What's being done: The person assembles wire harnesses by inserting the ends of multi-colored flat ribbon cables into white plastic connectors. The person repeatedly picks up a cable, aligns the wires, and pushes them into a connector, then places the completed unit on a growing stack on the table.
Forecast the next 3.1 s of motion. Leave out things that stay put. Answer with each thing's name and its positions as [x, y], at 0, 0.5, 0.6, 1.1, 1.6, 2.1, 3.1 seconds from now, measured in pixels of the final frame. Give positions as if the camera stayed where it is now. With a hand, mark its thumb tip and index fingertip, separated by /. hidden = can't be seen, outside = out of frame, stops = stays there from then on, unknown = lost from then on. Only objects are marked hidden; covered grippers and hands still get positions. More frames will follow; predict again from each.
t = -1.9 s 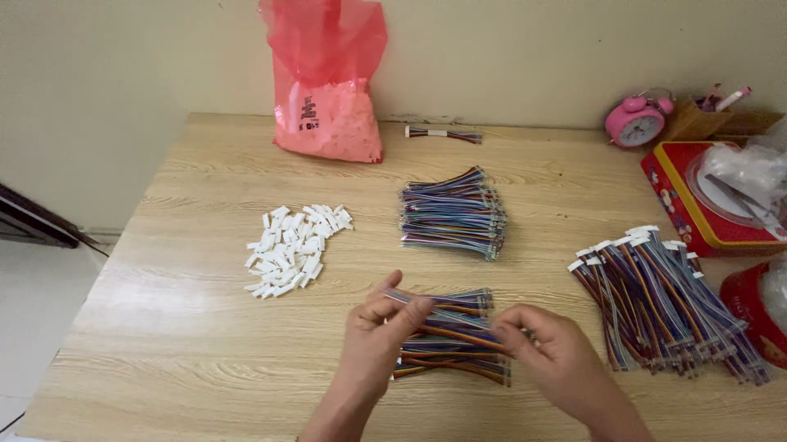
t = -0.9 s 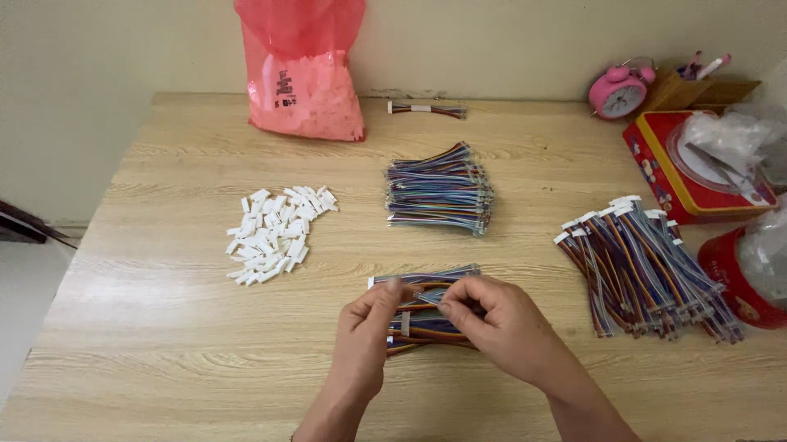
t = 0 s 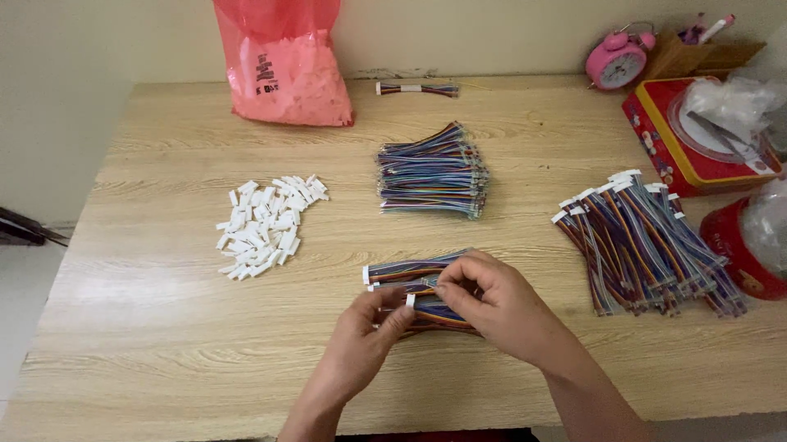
multi-colored ribbon cable: [433, 287] [429, 308] [431, 309] [428, 313] [430, 311] [430, 312] [428, 317]
left hand: [405, 306]/[403, 290] [406, 301]/[414, 303] [405, 301]/[413, 301] [405, 302]/[417, 302] [409, 306]/[419, 303] [409, 307]/[418, 303] [409, 311]/[416, 309]
right hand: [441, 289]/[445, 290] [435, 304]/[445, 307] [437, 304]/[447, 305] [436, 311]/[445, 314] [441, 310]/[450, 311] [440, 313]/[451, 312] [430, 310]/[439, 313]

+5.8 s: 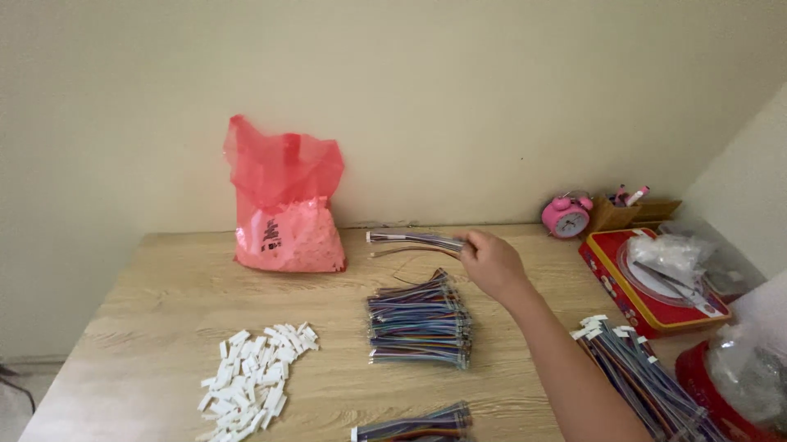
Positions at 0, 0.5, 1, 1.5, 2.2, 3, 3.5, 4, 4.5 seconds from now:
multi-colored ribbon cable: [421, 244] [479, 326] [374, 433] [382, 434] [441, 437] outside [426, 440] outside outside
translucent white connector: hidden [516, 351] outside outside outside hidden hidden hidden hidden
right hand: [463, 249]/[457, 241] [518, 355]/[514, 332] outside/[448, 415] outside outside outside/[418, 439] outside outside outside

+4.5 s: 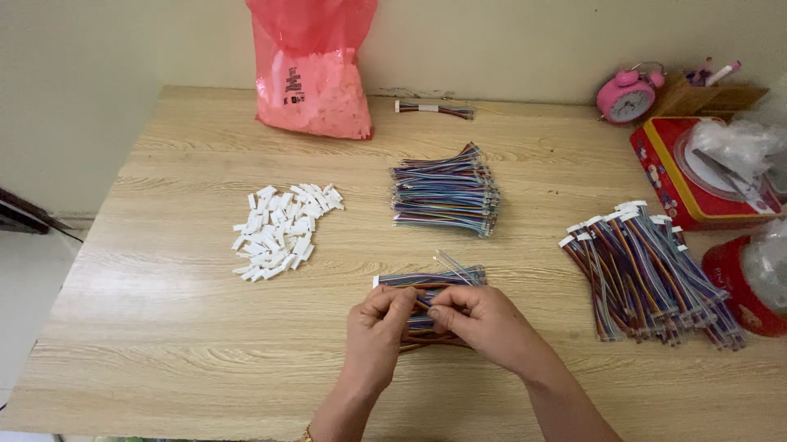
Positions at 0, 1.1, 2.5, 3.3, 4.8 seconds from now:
multi-colored ribbon cable: [428, 303] [434, 295] [436, 298] [428, 300] [444, 298]
left hand: [412, 295]/[423, 300] [421, 296]/[427, 301] [409, 289]/[424, 306] [410, 297]/[418, 307] [318, 253]/[309, 247]

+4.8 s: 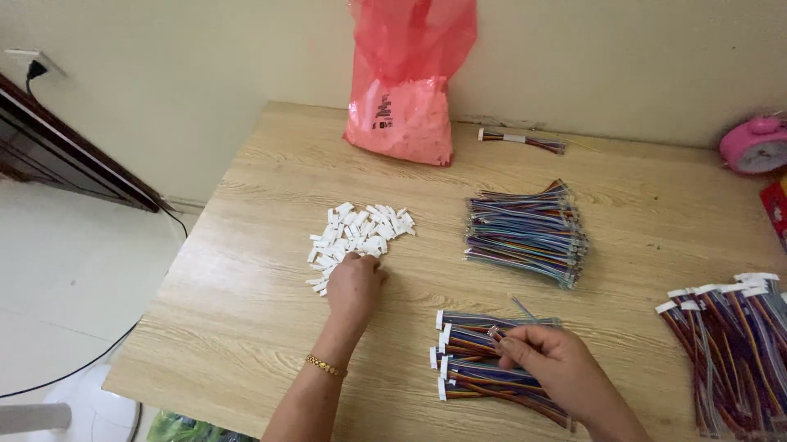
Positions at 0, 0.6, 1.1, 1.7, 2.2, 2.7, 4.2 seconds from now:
multi-colored ribbon cable: [510, 343] [505, 353] [511, 357] [515, 353] [513, 356] [509, 365] [554, 365]
translucent white connector: hidden hidden [658, 408] hidden hidden [663, 414] [671, 420]
white plastic connector: hidden [473, 331] [482, 343] [496, 343] [473, 338] [481, 345] [481, 346]
left hand: [383, 273]/[376, 266] [466, 328]/[476, 311] [477, 341]/[488, 321] [490, 363]/[500, 336] [470, 343]/[480, 317] [473, 344]/[488, 322] [475, 346]/[486, 326]
right hand: [505, 343]/[500, 351] [501, 354]/[505, 369] [506, 363]/[513, 374] [513, 355]/[510, 368] [514, 360]/[516, 374] [505, 367]/[515, 384] [509, 373]/[513, 378]

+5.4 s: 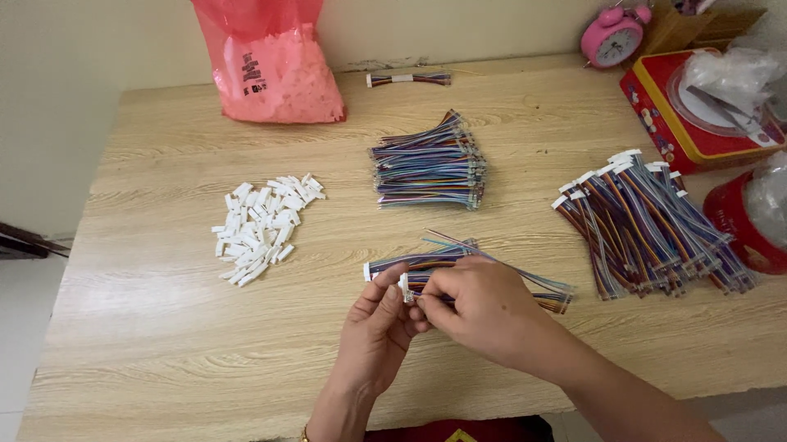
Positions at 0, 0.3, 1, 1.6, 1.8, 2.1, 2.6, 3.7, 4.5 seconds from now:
multi-colored ribbon cable: [480, 280] [480, 284] [474, 285] [469, 288] [468, 288] [468, 291] [469, 290] [503, 308] [558, 317]
translucent white connector: [567, 300] [564, 300] [564, 297] [562, 294] [562, 294] [564, 299] [565, 296] [608, 322] [675, 358]
white plastic connector: [405, 286] [404, 287] [404, 288] [404, 290] [403, 290] [403, 292] [408, 291] [443, 299] [472, 316]
left hand: [393, 288]/[405, 268] [393, 288]/[404, 268] [398, 292]/[405, 271] [399, 296]/[404, 273] [398, 296]/[404, 272] [398, 297]/[403, 275] [403, 296]/[409, 273] [438, 306]/[444, 283] [468, 323]/[474, 299]
right hand: [427, 304]/[439, 306] [425, 302]/[438, 308] [428, 303]/[436, 306] [429, 301]/[436, 307] [429, 305]/[436, 311] [428, 303]/[432, 307] [431, 307]/[435, 302] [469, 317]/[474, 324] [510, 344]/[514, 342]

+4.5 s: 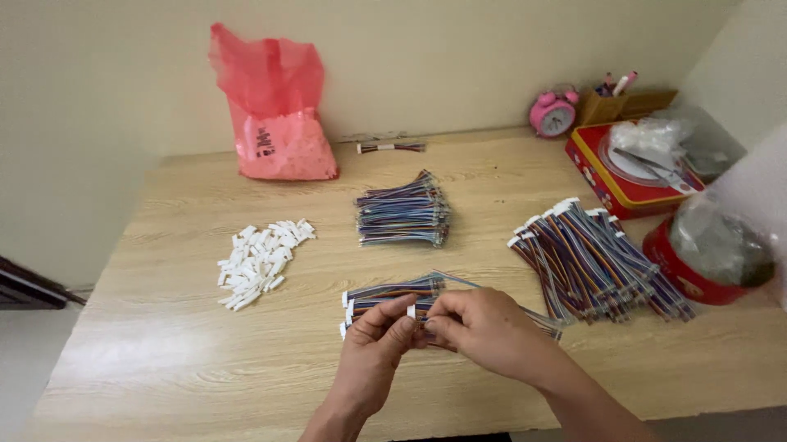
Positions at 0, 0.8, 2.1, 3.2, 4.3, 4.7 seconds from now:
multi-colored ribbon cable: [473, 307] [407, 283] [399, 279] [365, 262] [340, 268] [334, 271]
translucent white connector: [557, 331] [480, 277] [457, 273] hidden hidden hidden
white plastic connector: [412, 314] [363, 289] [352, 288] [324, 271] hidden hidden
left hand: [408, 319]/[415, 301] [362, 299]/[365, 278] [347, 298]/[353, 283] [318, 273]/[325, 257] [358, 278]/[363, 276] [342, 272]/[353, 271]
right hand: [431, 324]/[438, 326] [374, 294]/[380, 294] [359, 294]/[369, 303] [381, 246]/[384, 234] [362, 272]/[362, 281] [357, 277]/[359, 284]

